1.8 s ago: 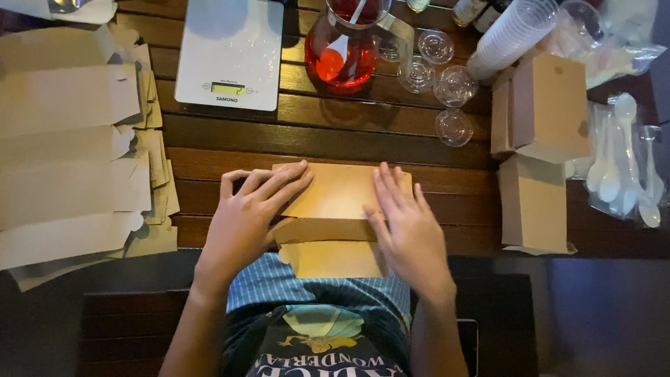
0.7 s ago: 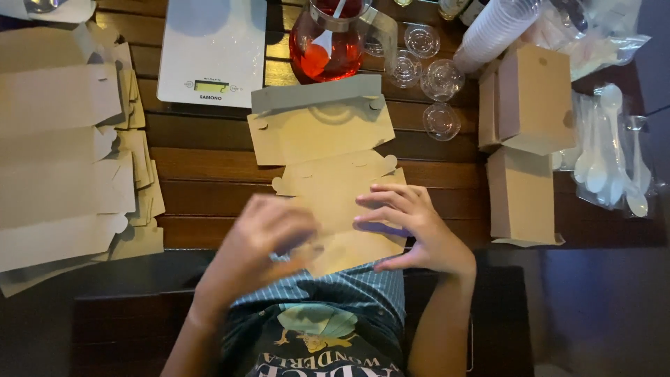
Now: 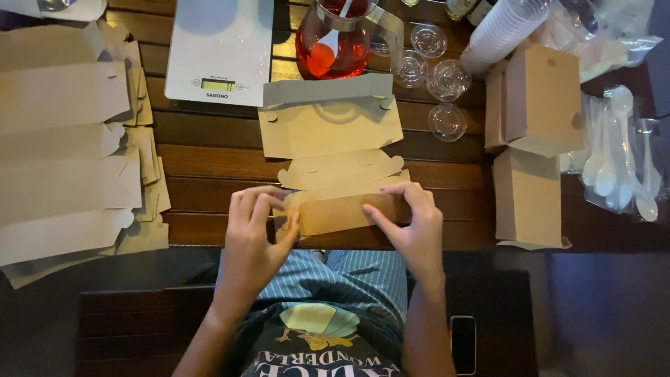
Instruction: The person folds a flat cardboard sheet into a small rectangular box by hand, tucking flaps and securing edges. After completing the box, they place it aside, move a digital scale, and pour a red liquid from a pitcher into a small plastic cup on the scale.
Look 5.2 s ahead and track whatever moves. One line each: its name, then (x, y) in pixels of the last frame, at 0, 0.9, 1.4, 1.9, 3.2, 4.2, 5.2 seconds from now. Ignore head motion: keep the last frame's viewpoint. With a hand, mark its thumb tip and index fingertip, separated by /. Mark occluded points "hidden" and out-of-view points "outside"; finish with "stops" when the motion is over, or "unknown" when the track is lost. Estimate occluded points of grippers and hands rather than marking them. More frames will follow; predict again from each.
brown cardboard box blank: (335, 168) (337, 166) (334, 171) (329, 165) (325, 145) (344, 173) (328, 198)
left hand: (296, 217)/(286, 215) (294, 222)/(281, 189) (297, 259)/(305, 218) (294, 225)/(304, 193) (296, 187)/(279, 133) (314, 242)/(309, 232) (281, 144)/(283, 118)
right hand: (364, 212)/(381, 197) (397, 212)/(402, 190) (374, 238)/(376, 231) (375, 224)/(374, 186) (358, 173)/(370, 149) (412, 187)/(428, 157) (402, 193)/(413, 149)

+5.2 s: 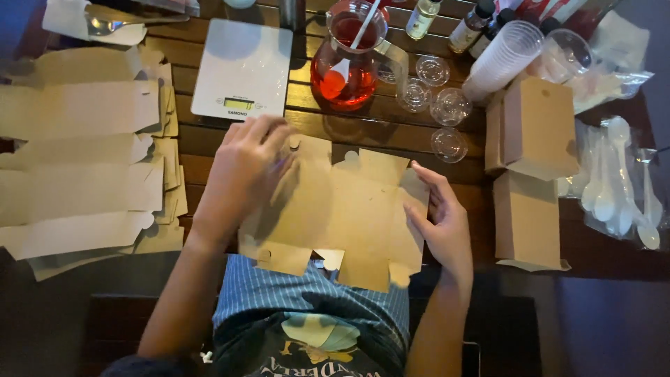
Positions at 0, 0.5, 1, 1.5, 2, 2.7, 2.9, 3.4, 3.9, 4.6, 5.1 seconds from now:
left hand: (294, 157)/(297, 134) (275, 176)/(274, 143) (263, 197)/(273, 167) (264, 214)/(263, 183) (262, 292)/(269, 208) (258, 293)/(272, 203) (257, 277)/(278, 216) (240, 286)/(272, 225) (271, 244)/(270, 202) (248, 239)/(241, 186) (273, 206)/(267, 176)
right hand: (405, 208)/(416, 167) (402, 194)/(411, 163) (403, 192)/(410, 164) (401, 191)/(410, 166) (405, 190)/(413, 168) (408, 189)/(416, 171) (409, 188)/(416, 170) (408, 189)/(413, 171) (408, 188)/(414, 171) (393, 189)/(399, 155) (322, 166)/(312, 127)

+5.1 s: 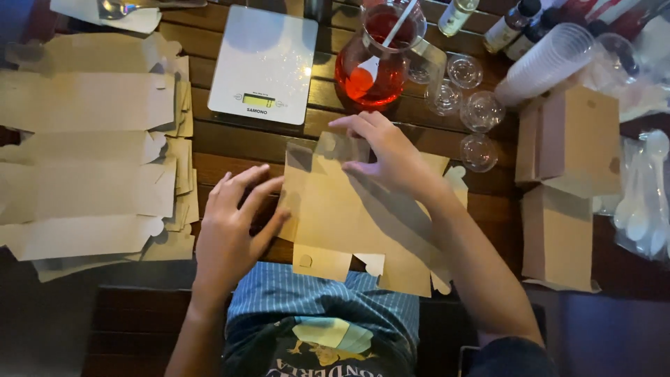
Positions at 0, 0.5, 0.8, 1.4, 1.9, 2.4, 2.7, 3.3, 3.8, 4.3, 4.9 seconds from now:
brown cardboard box blank: (356, 212) (357, 212) (356, 214) (362, 219) (361, 204) (351, 206) (350, 205) (334, 203) (334, 201) (336, 202) (315, 201)
left hand: (291, 212)/(286, 181) (305, 286)/(306, 220) (301, 269)/(303, 221) (326, 229)/(314, 207) (323, 238)/(311, 197) (291, 229)/(278, 196) (358, 274)/(357, 241) (336, 243)/(327, 221) (339, 239)/(330, 216) (348, 240)/(330, 219) (308, 239)/(311, 216)
right hand: (343, 170)/(334, 128) (331, 227)/(316, 173) (338, 243)/(320, 173) (357, 241)/(342, 177) (343, 240)/(327, 163) (373, 190)/(354, 135) (368, 172)/(361, 145) (339, 185)/(332, 168) (350, 209)/(336, 173) (364, 212)/(350, 176) (356, 206)/(336, 164)

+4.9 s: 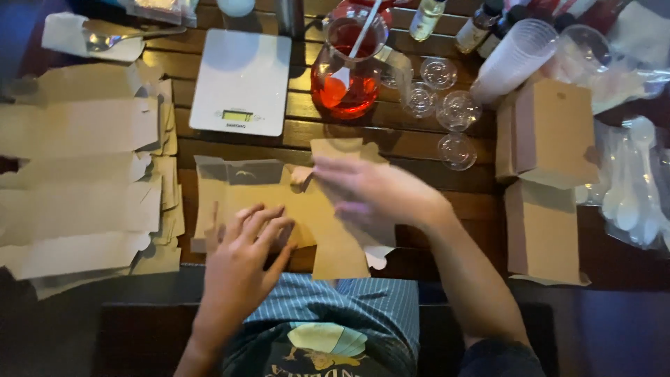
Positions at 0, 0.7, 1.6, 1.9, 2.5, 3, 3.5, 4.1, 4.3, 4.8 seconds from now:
left hand: (290, 247)/(292, 224) (332, 245)/(330, 226) (336, 249)/(332, 227) (344, 266)/(332, 229) (347, 280)/(331, 229) (336, 262)/(331, 228) (355, 240)/(334, 190) (327, 238)/(322, 206) (325, 239)/(323, 208) (322, 237)/(324, 212)
right hand: (335, 212)/(315, 172) (343, 195)/(336, 176) (351, 210)/(349, 183) (373, 171)/(357, 132) (365, 190)/(356, 159) (379, 184)/(378, 157) (379, 183)/(378, 159) (378, 225)/(376, 169) (373, 275)/(370, 205) (365, 237)/(374, 207)

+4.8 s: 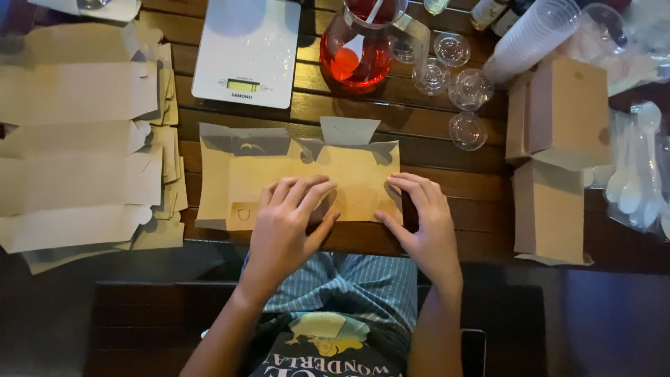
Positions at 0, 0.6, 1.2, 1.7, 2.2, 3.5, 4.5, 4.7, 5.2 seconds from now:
brown cardboard box blank: (300, 180) (302, 180) (315, 163) (337, 130) (345, 129) (342, 145) (330, 140) (332, 132) (340, 125)
left hand: (335, 214)/(337, 188) (338, 225)/(332, 191) (349, 200)/(350, 191) (366, 55)/(381, 13) (356, 70)/(371, 39) (360, 88)/(357, 105) (362, 67)/(356, 72) (361, 82)/(356, 67) (350, 69)/(353, 41)
right hand: (377, 215)/(387, 185) (394, 221)/(396, 191) (412, 182)/(418, 178) (404, 49)/outside (376, 69)/(369, 30) (407, 79)/(390, 81) (364, 79)/(368, 46) (377, 72)/(392, 59) (360, 118)/(385, 84)

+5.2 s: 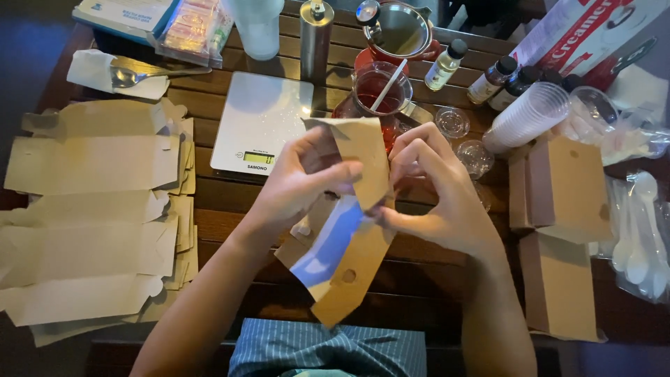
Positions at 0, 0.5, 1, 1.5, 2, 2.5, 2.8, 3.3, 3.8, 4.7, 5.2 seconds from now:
brown cardboard box blank: (351, 218) (339, 221) (360, 217) (367, 218) (369, 212) (369, 209) (369, 210) (370, 207) (372, 202) (368, 209) (364, 209)
left hand: (361, 170)/(363, 139) (366, 176)/(372, 147) (353, 159)/(358, 135) (370, 174)/(371, 153) (373, 179)/(377, 150) (377, 184)/(377, 141) (377, 191)/(385, 160) (377, 187)/(385, 171) (377, 176)/(376, 142) (382, 183)/(381, 155) (384, 177)/(380, 157)
right hand: (370, 212)/(393, 183) (360, 231)/(375, 181) (384, 220)/(384, 180) (387, 205)/(400, 177) (392, 179)/(404, 165) (401, 167)/(414, 164) (398, 170)/(414, 163) (409, 160)/(423, 160) (408, 163)/(421, 159) (399, 166)/(418, 159) (392, 172)/(412, 168)

